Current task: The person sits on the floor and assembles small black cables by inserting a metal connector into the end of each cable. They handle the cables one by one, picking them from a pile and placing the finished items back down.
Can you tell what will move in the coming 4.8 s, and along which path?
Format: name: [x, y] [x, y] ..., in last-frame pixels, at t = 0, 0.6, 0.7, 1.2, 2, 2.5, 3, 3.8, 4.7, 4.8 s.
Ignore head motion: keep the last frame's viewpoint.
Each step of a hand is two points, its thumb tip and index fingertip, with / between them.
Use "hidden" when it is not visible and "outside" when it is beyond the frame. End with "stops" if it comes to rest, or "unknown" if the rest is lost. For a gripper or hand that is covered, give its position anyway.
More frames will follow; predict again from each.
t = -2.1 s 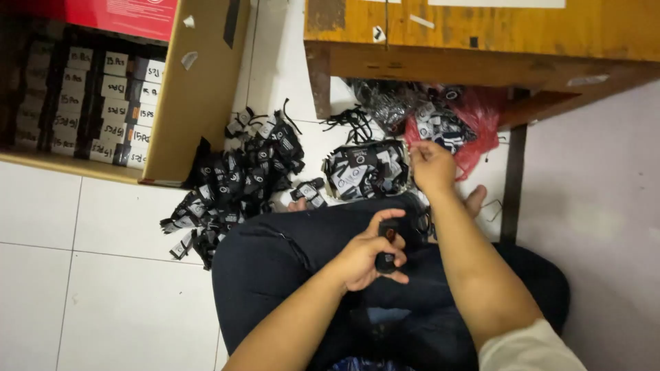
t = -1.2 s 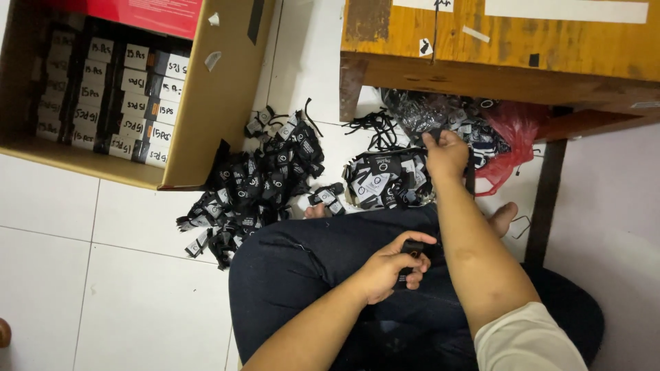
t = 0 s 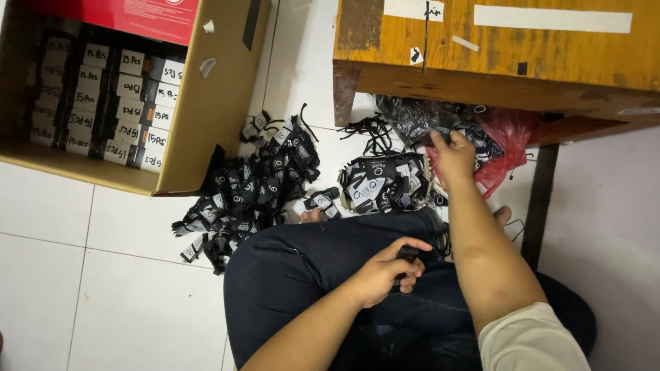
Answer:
stack of black tags with orange logo: [405, 263] [406, 262] [406, 262] [404, 258] [388, 244] [386, 251] [390, 254] [376, 245] [378, 257] [383, 260]
left hand: [411, 271]/[428, 247] [411, 272]/[427, 249] [412, 271]/[428, 249] [411, 271]/[424, 243] [415, 252]/[406, 241] [411, 253]/[406, 247] [423, 269]/[412, 250] [406, 251]/[397, 237] [383, 260]/[403, 231] [388, 254]/[410, 240]
right hand: [436, 137]/[439, 132] [426, 132]/[434, 133] [428, 133]/[434, 134] [427, 137]/[436, 124] [427, 260]/[435, 222] [428, 265]/[433, 234] [419, 257]/[442, 213] [432, 267]/[434, 256] [457, 324]/[437, 273] [442, 349]/[418, 290]

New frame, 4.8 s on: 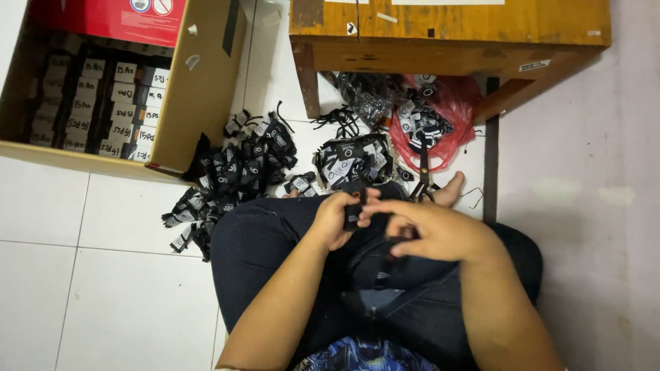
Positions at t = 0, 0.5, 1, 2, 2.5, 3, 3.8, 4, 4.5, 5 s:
stack of black tags with orange logo: [354, 206] [367, 218] [374, 213] [376, 200] [376, 197] [373, 200] [370, 204] stops
left hand: [357, 198]/[375, 189] [366, 189]/[377, 209] [384, 226]/[384, 223] [370, 201]/[375, 187] [360, 199]/[372, 186] [363, 202]/[370, 189] [367, 204]/[366, 192] [368, 206]/[368, 192] [367, 203]/[367, 192] [373, 214]/[373, 194]
right hand: [399, 253]/[376, 208] [375, 214]/[367, 180] [375, 213]/[371, 199] [389, 205]/[385, 187] [385, 206]/[384, 186] [382, 205]/[380, 190] [373, 215]/[374, 205] [373, 215]/[375, 204] [375, 218]/[377, 203] [386, 210]/[384, 200]

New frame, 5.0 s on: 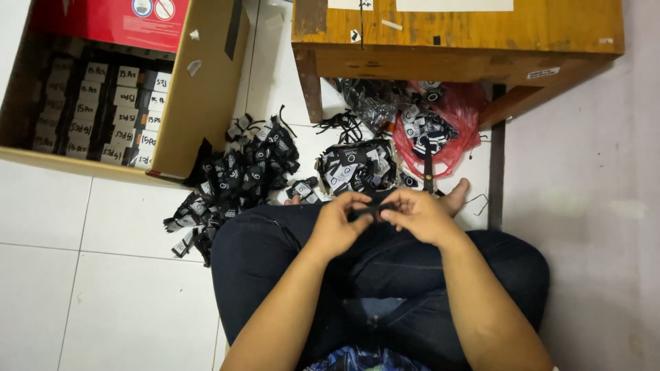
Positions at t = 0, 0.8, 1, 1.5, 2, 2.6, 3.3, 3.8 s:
stack of black tags with orange logo: [371, 213] [294, 165] [281, 166] [279, 171] [289, 172] [299, 162] [306, 161] [323, 162]
small tray of black and white labels: [357, 168] [359, 174] [370, 171] [368, 166] stops
thin black string: hidden hidden hidden hidden hidden hidden [335, 126] [337, 163]
left hand: [372, 222]/[371, 201] [294, 165]/[285, 153] [282, 163]/[273, 159] [279, 167]/[268, 161] [290, 168]/[282, 164] [302, 167]/[292, 169] [313, 170]/[307, 156] [335, 171]/[329, 162]
right hand: [384, 217]/[383, 206] [397, 179]/[403, 165] [408, 173]/[414, 165] [393, 162]/[393, 145] [310, 190]/[305, 184] [344, 132]/[342, 130] [341, 129]/[341, 124] [345, 170]/[341, 164]

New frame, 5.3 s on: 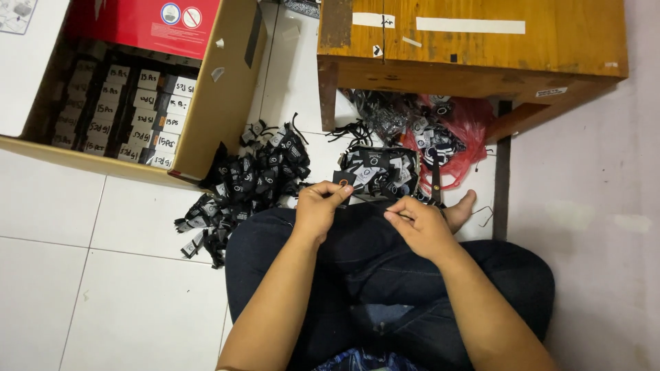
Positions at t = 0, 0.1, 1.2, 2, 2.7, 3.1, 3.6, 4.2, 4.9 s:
stack of black tags with orange logo: [343, 187] [345, 188] [345, 182] [346, 184] [381, 202] [382, 205] [388, 207] stops
left hand: [351, 190]/[347, 190] [353, 191]/[352, 188] [349, 188]/[350, 188] [352, 188]/[352, 189] [379, 218]/[384, 203] [383, 221]/[386, 203] [377, 207]/[355, 174] [378, 205]/[372, 204] [379, 209]/[388, 204]
right hand: [392, 217]/[390, 212] [395, 215]/[394, 209] [398, 213]/[396, 207] [401, 209]/[395, 212] [387, 212]/[382, 219] [385, 209]/[385, 217] [388, 208]/[396, 219] [386, 204]/[393, 219] [387, 205]/[403, 218]

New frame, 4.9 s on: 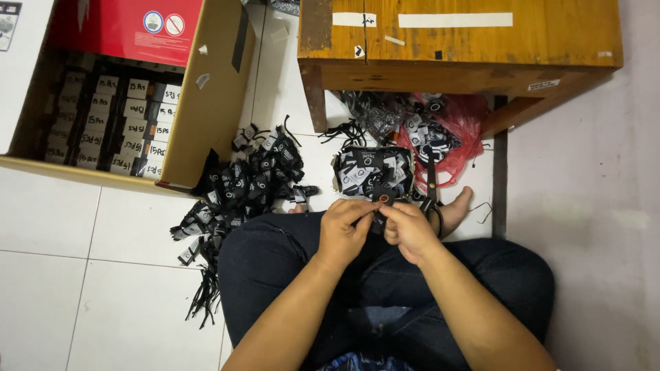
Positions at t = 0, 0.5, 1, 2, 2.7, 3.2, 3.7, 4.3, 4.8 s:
left hand: [371, 210]/[380, 205] [371, 209]/[377, 205] [373, 213]/[384, 214] [363, 208]/[367, 199] [366, 204]/[374, 198] [368, 204]/[376, 200] [374, 208]/[380, 209] [369, 206]/[369, 205] [368, 205]/[369, 205]
right hand: [381, 205]/[398, 218] [379, 202]/[382, 211] [381, 209]/[382, 213] [370, 206]/[363, 208] [374, 203]/[377, 196] [377, 208]/[375, 201] [383, 208]/[379, 204] [381, 211]/[382, 190] [382, 207]/[384, 206]

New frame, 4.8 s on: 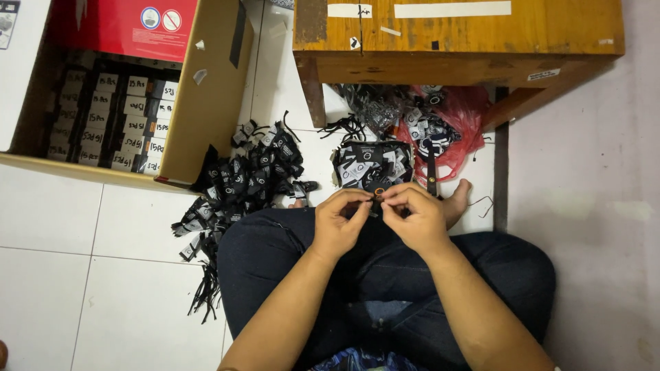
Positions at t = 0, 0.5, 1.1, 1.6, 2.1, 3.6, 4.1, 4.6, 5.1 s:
left hand: [369, 201]/[369, 201] [370, 205]/[371, 200] [367, 202]/[371, 197] [376, 207]/[379, 202] [368, 201]/[367, 201] [367, 212]/[375, 205] [377, 218]/[378, 205] [374, 221]/[379, 208] [374, 211]/[374, 203]

